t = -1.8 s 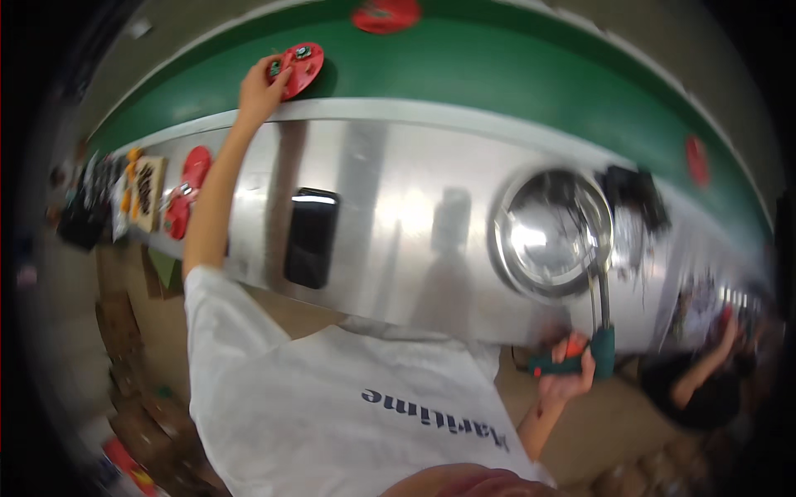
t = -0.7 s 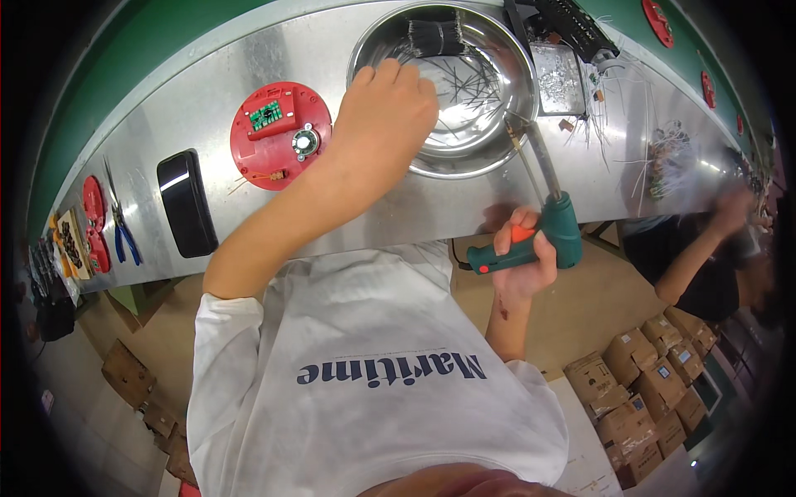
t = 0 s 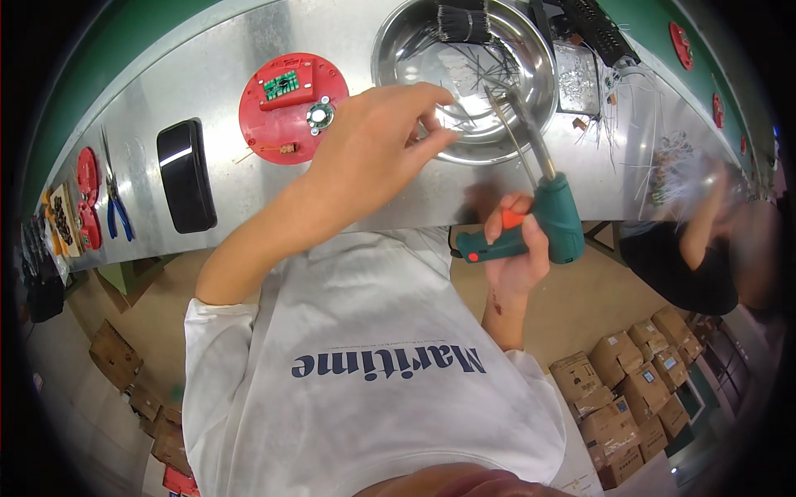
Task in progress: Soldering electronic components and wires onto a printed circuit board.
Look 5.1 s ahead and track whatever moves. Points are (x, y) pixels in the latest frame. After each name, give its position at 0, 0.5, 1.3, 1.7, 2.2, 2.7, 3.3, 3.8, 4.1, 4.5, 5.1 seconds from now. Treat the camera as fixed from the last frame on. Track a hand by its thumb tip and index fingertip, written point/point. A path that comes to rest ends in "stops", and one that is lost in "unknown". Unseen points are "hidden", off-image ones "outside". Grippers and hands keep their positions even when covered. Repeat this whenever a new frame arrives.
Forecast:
red round plastic base with green circuit board: (294, 108) (294, 108) (294, 108) (294, 108) (294, 108) (294, 108) (294, 108) (328, 154) (338, 156) (348, 155) (361, 153)
green soldering gun with orange trigger: (555, 215) (555, 198) (488, 171) (458, 167) (386, 151) (394, 146) (389, 144) (452, 169) (475, 208) (485, 205) (496, 207)
short thin black wire: (461, 109) (465, 124) (363, 182) (302, 131) (327, 194) (336, 196) (336, 192) (324, 158) stops
left hand: (446, 136)/(444, 98) (444, 162)/(447, 123) (359, 201)/(342, 184) (297, 151)/(299, 136) (318, 214)/(319, 199) (329, 216)/(326, 201) (326, 210)/(325, 198) (315, 174)/(314, 163) (318, 172)/(319, 167) stops
right hand: (532, 220)/(517, 204) (523, 199)/(515, 179) (416, 193)/(447, 160) (393, 202)/(415, 158) (337, 195)/(350, 153) (345, 193)/(355, 154) (347, 184)/(352, 154) (411, 194)/(414, 169) (434, 232)/(436, 216) (448, 226)/(445, 205) (455, 225)/(447, 203)

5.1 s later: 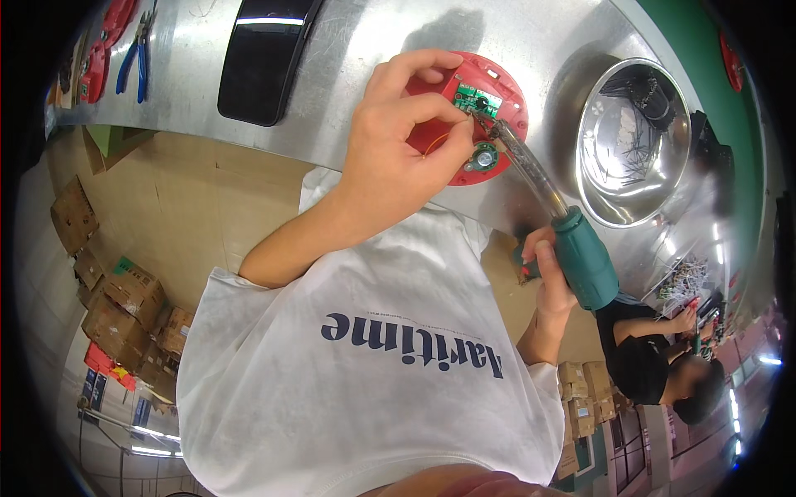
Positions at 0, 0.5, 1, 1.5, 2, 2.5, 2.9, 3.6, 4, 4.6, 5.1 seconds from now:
red round plastic base with green circuit board: (466, 118) (464, 117) (455, 117) (471, 79) hidden hidden hidden hidden hidden hidden hidden
green soldering gun with orange trigger: (582, 253) (605, 277) (621, 296) (617, 293) (622, 269) (602, 279) (597, 276) (600, 278) (596, 283) (600, 285) (602, 292)
left hand: (462, 126)/(465, 122) (461, 126)/(460, 122) (453, 122)/(452, 117) (472, 58)/(494, 10) (431, 143)/(439, 129) (399, 127)/(407, 121) (375, 119)/(389, 118) (367, 118)/(382, 110) (374, 127)/(383, 117) (381, 139)/(376, 132) (380, 156)/(354, 151)
right hand: (540, 247)/(540, 223) (580, 279)/(587, 242) (603, 293)/(601, 269) (605, 288)/(602, 267) (602, 279)/(596, 262) (592, 275)/(587, 253) (585, 271)/(584, 253) (588, 274)/(584, 256) (585, 280)/(581, 261) (589, 281)/(584, 262) (590, 290)/(587, 269)

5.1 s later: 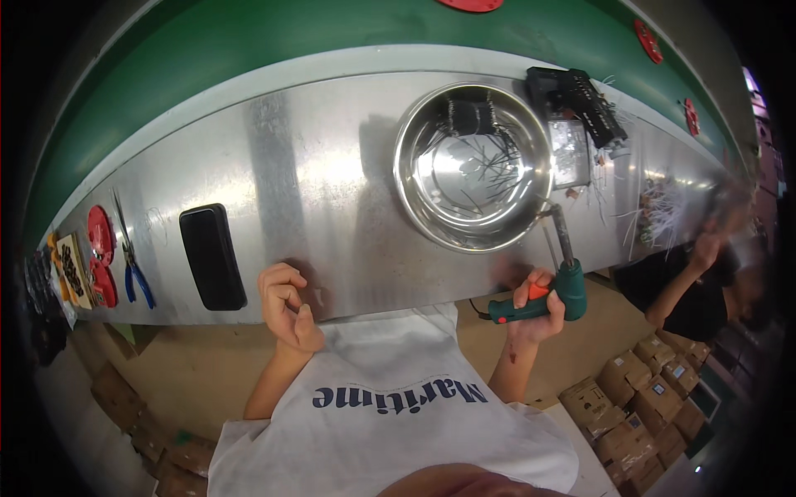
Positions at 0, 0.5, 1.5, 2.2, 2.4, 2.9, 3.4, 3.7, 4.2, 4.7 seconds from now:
left hand: (307, 302)/(296, 303) (305, 307)/(289, 309) (299, 301)/(305, 297) (304, 307)/(300, 308) (305, 309)/(302, 309) (302, 286)/(308, 277) (313, 294)/(318, 288) (310, 298)/(315, 293) (295, 289)/(303, 282) (304, 287)/(307, 277)

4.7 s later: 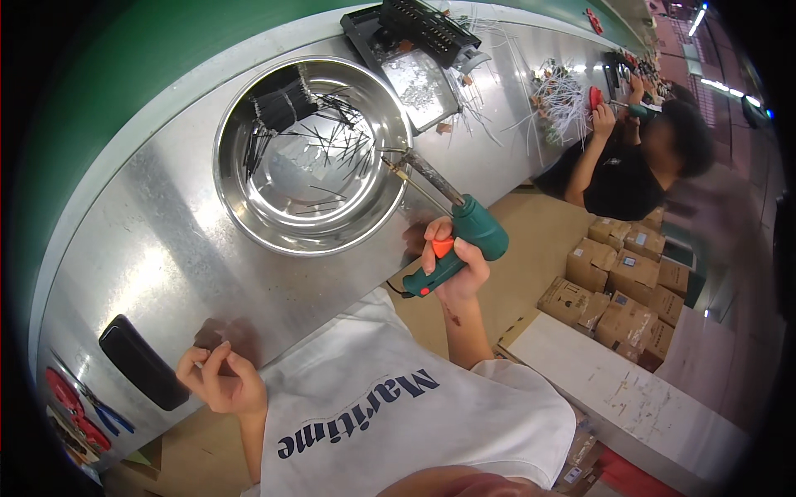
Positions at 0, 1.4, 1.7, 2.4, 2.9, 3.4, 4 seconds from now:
green soldering gun with orange trigger: (478, 229) (488, 225) (499, 199) (418, 252) (416, 255) (490, 209) (497, 214)
left hand: (225, 352)/(222, 343) (243, 343)/(236, 346) (254, 328)/(250, 333) (258, 386)/(251, 392) (248, 368)/(252, 372) (247, 377)/(251, 375) (179, 377)/(136, 375)
right hand: (462, 244)/(440, 235) (471, 235)/(443, 225) (465, 215)/(482, 194) (412, 173)/(401, 153) (415, 183)/(392, 167) (480, 213)/(452, 202) (488, 218)/(461, 209)

